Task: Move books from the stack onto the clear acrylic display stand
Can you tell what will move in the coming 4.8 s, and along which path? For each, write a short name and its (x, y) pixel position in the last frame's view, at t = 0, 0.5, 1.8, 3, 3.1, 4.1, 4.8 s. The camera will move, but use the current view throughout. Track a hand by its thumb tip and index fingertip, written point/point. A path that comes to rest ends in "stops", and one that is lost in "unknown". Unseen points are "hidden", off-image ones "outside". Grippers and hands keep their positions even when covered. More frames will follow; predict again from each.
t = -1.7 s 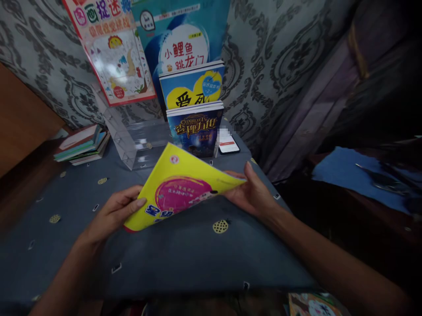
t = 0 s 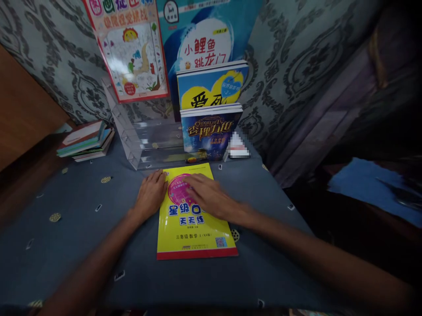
yellow math workbook: (193, 210) (193, 210) (191, 204) (193, 200) (192, 199) (165, 210) (166, 208)
left hand: (165, 182)/(167, 175) (165, 182)/(168, 175) (165, 176)/(168, 171) (218, 237)/(228, 229) (224, 251)/(230, 232) (201, 213)/(194, 209) (202, 205)/(197, 207)
right hand: (187, 187)/(180, 183) (185, 180)/(179, 170) (206, 169)/(201, 170) (211, 169)/(202, 164) (211, 169)/(202, 164) (206, 183)/(196, 180) (213, 182)/(202, 178)

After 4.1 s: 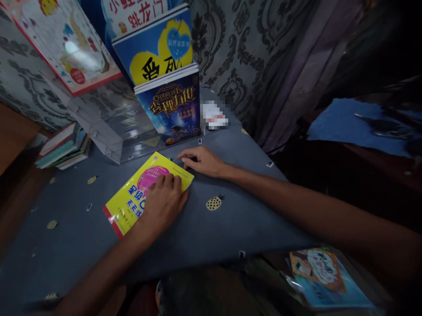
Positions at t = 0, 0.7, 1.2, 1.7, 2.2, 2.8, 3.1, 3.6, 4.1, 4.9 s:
yellow math workbook: (148, 195) (147, 192) (147, 193) (147, 193) (150, 201) (158, 196) (166, 190) (170, 184) stops
left hand: (183, 190)/(177, 188) (182, 182)/(180, 185) (181, 182)/(180, 184) (182, 185)/(180, 186) (159, 173)/(156, 173) (146, 169)/(143, 171) (146, 168)/(144, 175) (147, 169)/(146, 174) (172, 181)/(176, 176) (198, 217)/(198, 212)
right hand: (185, 161)/(175, 160) (189, 158)/(178, 157) (189, 156)/(179, 156) (187, 164)/(177, 165) (189, 183)/(183, 182) (187, 158)/(186, 163) (186, 149)/(182, 154) (184, 148)/(180, 152) (183, 156)/(179, 152) (192, 193)/(182, 183)

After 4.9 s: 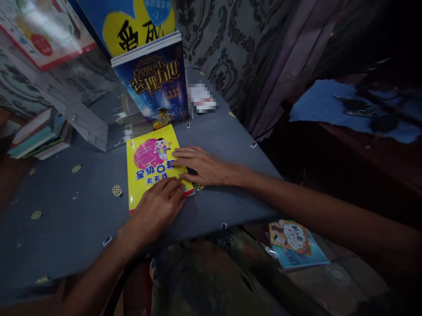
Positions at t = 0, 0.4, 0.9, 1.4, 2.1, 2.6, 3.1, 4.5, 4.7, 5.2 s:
yellow math workbook: (157, 168) (157, 168) (158, 167) (155, 167) (157, 169) (160, 169) (160, 169) (155, 168) (153, 167) (148, 163)
left hand: (184, 196)/(185, 192) (180, 194)/(185, 192) (181, 195)/(186, 189) (177, 196)/(181, 181) (151, 181)/(146, 159) (148, 160)/(143, 146) (144, 158)/(142, 146) (127, 152)/(132, 150) (126, 153)/(130, 151) (118, 151)/(121, 150)
right hand: (179, 175)/(171, 166) (185, 181)/(173, 170) (186, 192)/(173, 170) (188, 197)/(172, 169) (188, 198)/(173, 168) (166, 163)/(161, 142) (164, 158)/(160, 138) (185, 202)/(169, 166) (184, 202)/(168, 161) (179, 190)/(165, 151)

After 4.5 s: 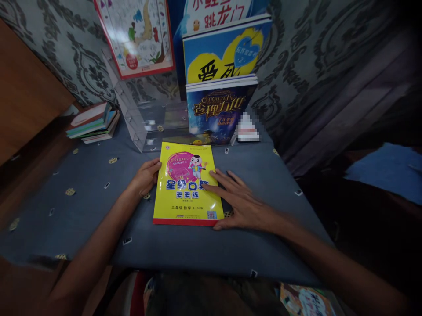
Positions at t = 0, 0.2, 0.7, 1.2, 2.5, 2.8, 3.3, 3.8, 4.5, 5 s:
yellow math workbook: (188, 183) (187, 183) (185, 178) (176, 175) (180, 144) (182, 143) (174, 149) (170, 152) (147, 141) outside
left hand: (167, 161)/(168, 159) (165, 162)/(168, 159) (161, 158)/(162, 158) (148, 151)/(154, 152) (147, 145)/(162, 155) (146, 147)/(162, 153) (147, 146)/(150, 142) (147, 161)/(147, 151) (124, 151)/(130, 142) outside
right hand: (213, 230)/(201, 186) (212, 229)/(202, 181) (208, 215)/(204, 171) (201, 189)/(199, 164) (201, 161)/(197, 159) (200, 162)/(197, 159) (200, 164)/(196, 163) (198, 162)/(194, 160) (174, 149)/(175, 149) outside

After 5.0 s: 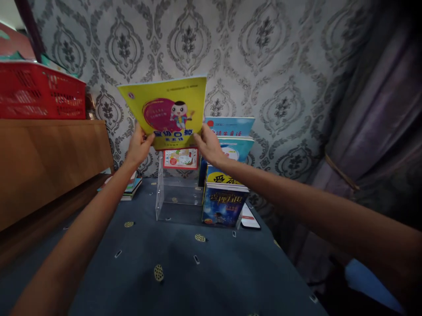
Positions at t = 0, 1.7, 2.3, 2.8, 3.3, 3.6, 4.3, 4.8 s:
yellow math workbook: (169, 114) (181, 131) (182, 137) stops
left hand: (158, 135)/(153, 124) (169, 141)/(167, 134) unknown
right hand: (194, 136)/(191, 131) (199, 113)/(197, 103) (198, 117)/(196, 111) (200, 121)/(195, 114) (205, 121)/(199, 118) stops

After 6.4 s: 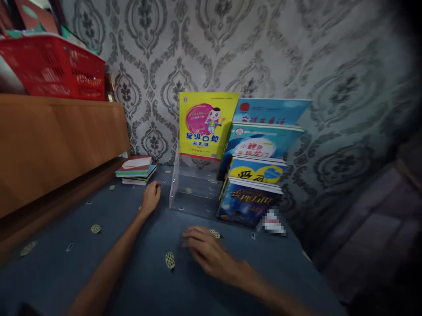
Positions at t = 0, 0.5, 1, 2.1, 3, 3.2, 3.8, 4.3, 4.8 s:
brown and white notebook: (136, 163) (136, 163) (139, 163) (143, 170) (147, 172) (148, 182) (147, 208) (145, 211) (152, 228)
left hand: (161, 187)/(161, 188) (148, 174)/(145, 166) (152, 174)/(145, 172) (135, 182)/(140, 176) (143, 186)/(141, 184) (145, 196)/(146, 193) (146, 198)/(142, 198) (143, 194)/(140, 189) (144, 205)/(137, 203)
right hand: (192, 250)/(181, 251) (191, 257)/(181, 254) (190, 258)/(182, 255) (190, 257)/(182, 255) (189, 256)/(181, 256) (189, 256)/(180, 256) (188, 257)/(179, 256) (189, 257)/(179, 257) (199, 275)/(189, 274)

